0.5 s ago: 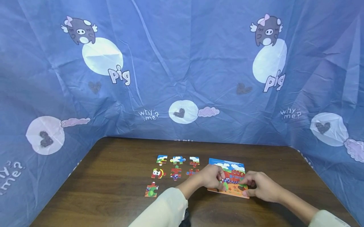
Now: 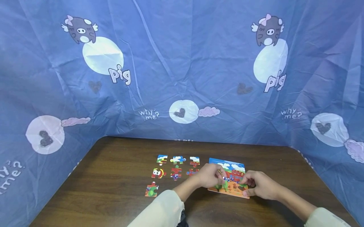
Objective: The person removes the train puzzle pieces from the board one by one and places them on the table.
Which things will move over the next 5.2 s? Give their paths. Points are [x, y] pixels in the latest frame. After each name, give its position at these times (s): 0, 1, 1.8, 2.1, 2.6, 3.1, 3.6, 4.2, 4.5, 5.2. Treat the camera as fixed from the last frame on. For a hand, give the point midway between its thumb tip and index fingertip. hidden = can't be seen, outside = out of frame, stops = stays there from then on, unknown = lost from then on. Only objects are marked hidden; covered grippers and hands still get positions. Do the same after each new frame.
orange puzzle edge piece with green tree and train wheels: [229, 185] [199, 176] [173, 190] [174, 193] [175, 189] stops
left hand: [221, 177] [193, 170] [169, 182] [170, 184] [171, 182] [171, 183] [175, 177] [201, 176] [214, 177] [230, 184]

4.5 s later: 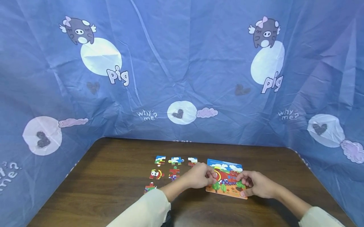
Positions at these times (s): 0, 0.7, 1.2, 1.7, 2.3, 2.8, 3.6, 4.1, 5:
orange puzzle corner piece with green bush and brown rock: [241, 190] [241, 190] [241, 190] [240, 188] [239, 187] [236, 184] [208, 177] [195, 187] [192, 190]
left hand: [212, 178] [228, 185] [228, 185] [228, 185] [229, 184] [226, 177] [201, 170] [190, 179] [187, 183]

